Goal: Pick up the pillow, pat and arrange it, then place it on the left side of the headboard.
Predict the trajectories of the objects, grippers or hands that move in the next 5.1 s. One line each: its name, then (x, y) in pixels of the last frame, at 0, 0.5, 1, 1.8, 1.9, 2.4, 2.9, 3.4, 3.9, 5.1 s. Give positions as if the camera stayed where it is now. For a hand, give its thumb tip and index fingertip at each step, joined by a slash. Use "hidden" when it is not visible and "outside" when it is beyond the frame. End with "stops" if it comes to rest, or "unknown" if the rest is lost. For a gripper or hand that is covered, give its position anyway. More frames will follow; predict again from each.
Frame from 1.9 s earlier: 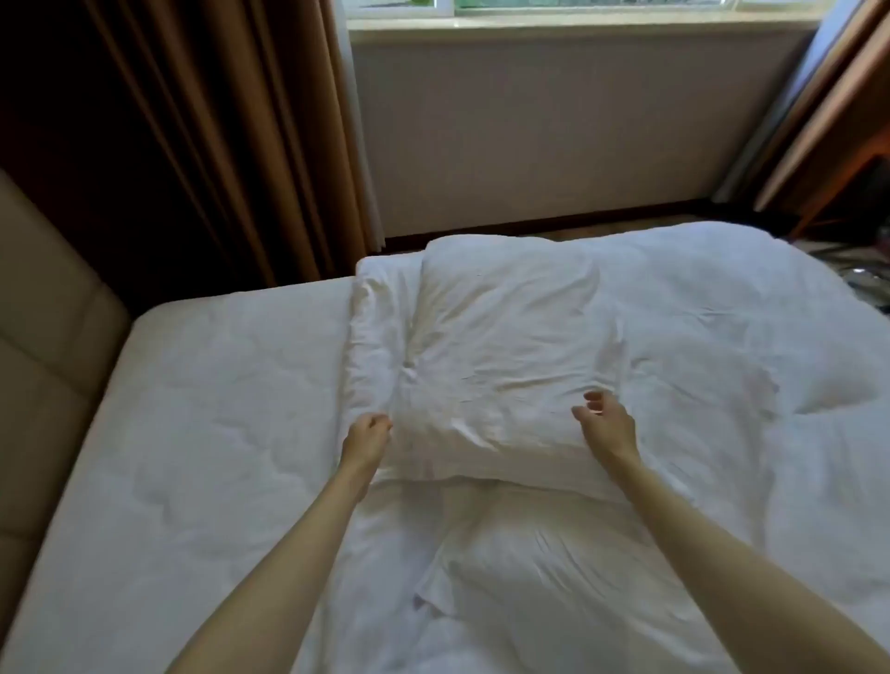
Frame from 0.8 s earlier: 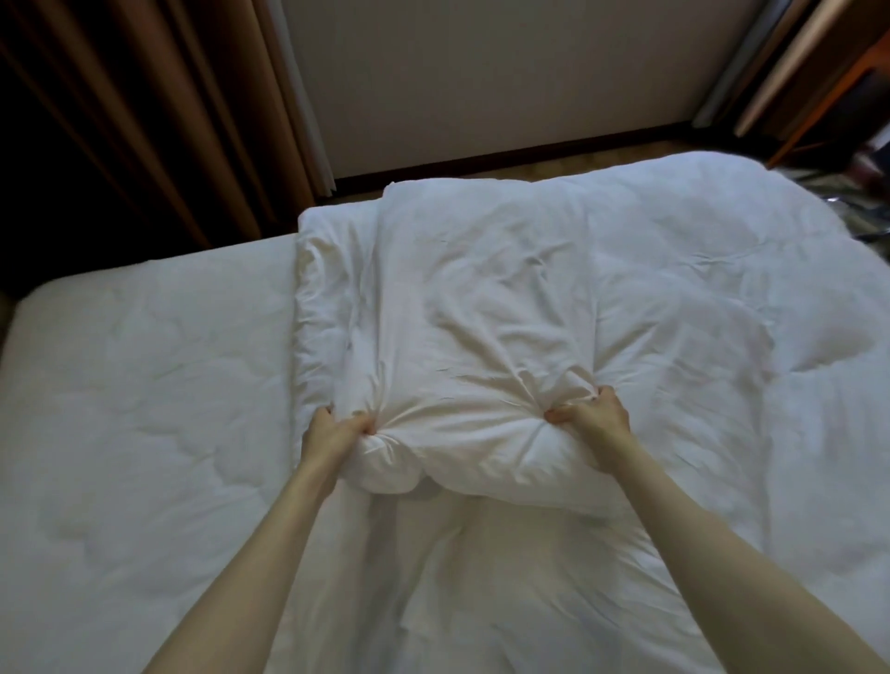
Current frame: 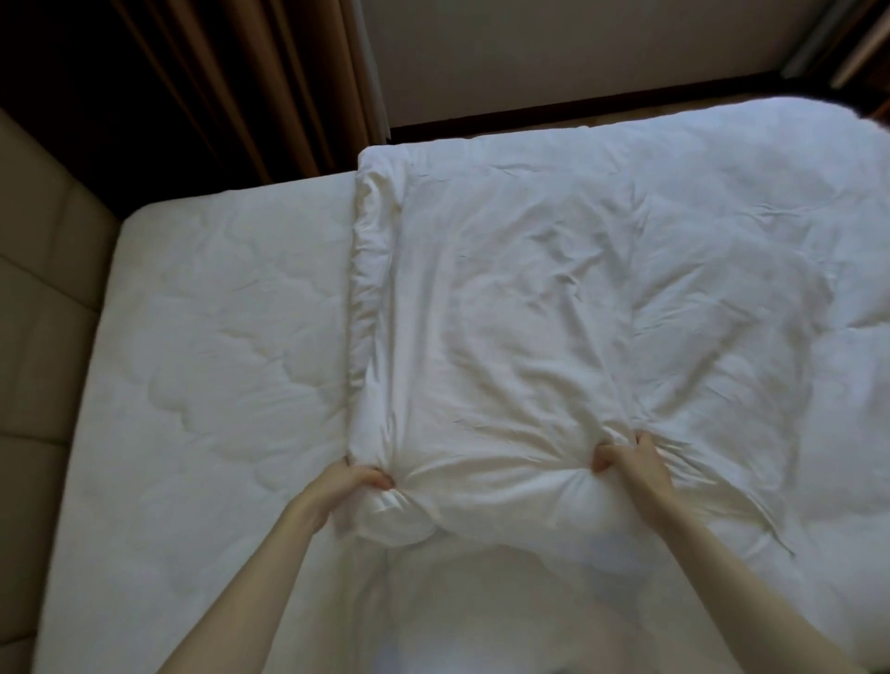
white pillow: (512, 368) (504, 367) (425, 384) outside outside outside outside outside outside outside
left hand: (393, 487)/(384, 469) (395, 376)/(386, 390) (314, 318)/(323, 297) outside outside outside outside outside outside (215, 474)/(239, 473)
right hand: (598, 461)/(613, 442) (585, 378)/(629, 380) (504, 379)/(549, 333) (84, 271)/(204, 202) (49, 249)/(158, 182) (110, 376)/(113, 356) (84, 375)/(93, 362) (60, 398)/(79, 394) (66, 386)/(62, 392) (433, 426)/(417, 429)

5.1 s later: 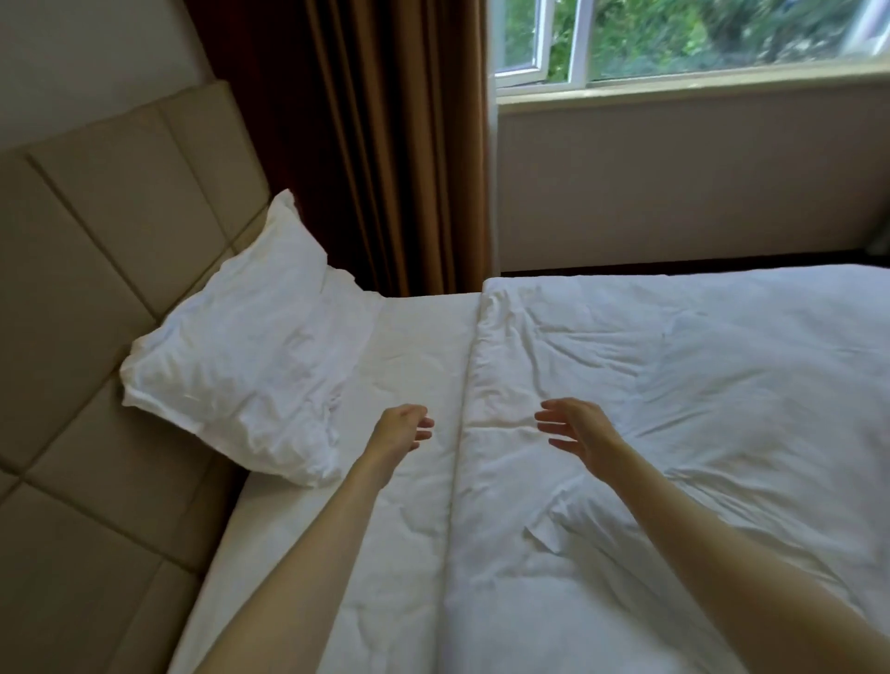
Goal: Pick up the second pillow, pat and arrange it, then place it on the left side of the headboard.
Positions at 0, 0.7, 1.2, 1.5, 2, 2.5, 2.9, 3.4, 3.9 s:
white pillow: (765, 431) (765, 431) (797, 456) (799, 448) (809, 447) (763, 480) (555, 452) (171, 488) (65, 572)
left hand: (423, 410)/(431, 416) (620, 475)/(599, 465) (631, 503)/(576, 479) (667, 504)/(632, 505) (670, 474)/(650, 468) (648, 448)/(636, 429) (497, 426)/(488, 407) (160, 453)/(157, 423) (25, 578)/outside
right hand: (551, 408)/(540, 410) (841, 547)/(839, 547) (805, 584)/(862, 599) (818, 590)/outside (821, 590)/(872, 628) (730, 576)/(731, 566) (572, 532)/(572, 516) (325, 528)/(321, 519) (250, 634)/(268, 624)

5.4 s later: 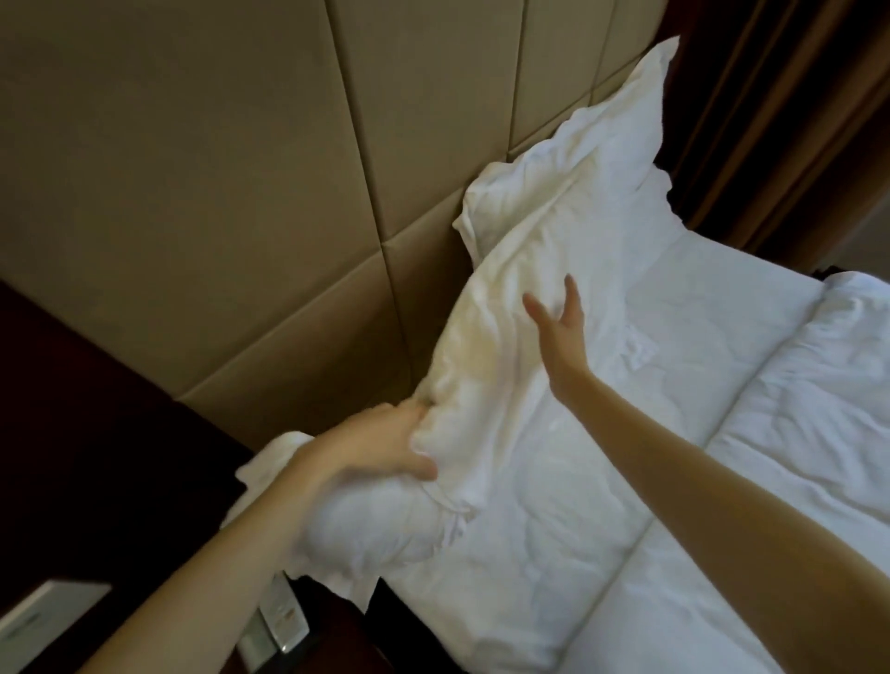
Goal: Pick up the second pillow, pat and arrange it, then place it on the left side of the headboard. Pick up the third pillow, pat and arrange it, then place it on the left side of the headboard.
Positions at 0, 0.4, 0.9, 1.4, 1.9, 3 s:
white pillow: (473, 389) (563, 532) (603, 543) (604, 537) (600, 521) (444, 384)
left hand: (442, 474)/(442, 419) (549, 594)/(550, 583) (499, 481)/(466, 452) (524, 466)/(476, 452) (589, 429)/(598, 409) (371, 370)/(339, 357)
right hand: (527, 292)/(572, 275) (658, 438)/(723, 406) (702, 522)/(730, 502) (674, 561)/(706, 567) (697, 572)/(705, 578) (540, 435)/(535, 439)

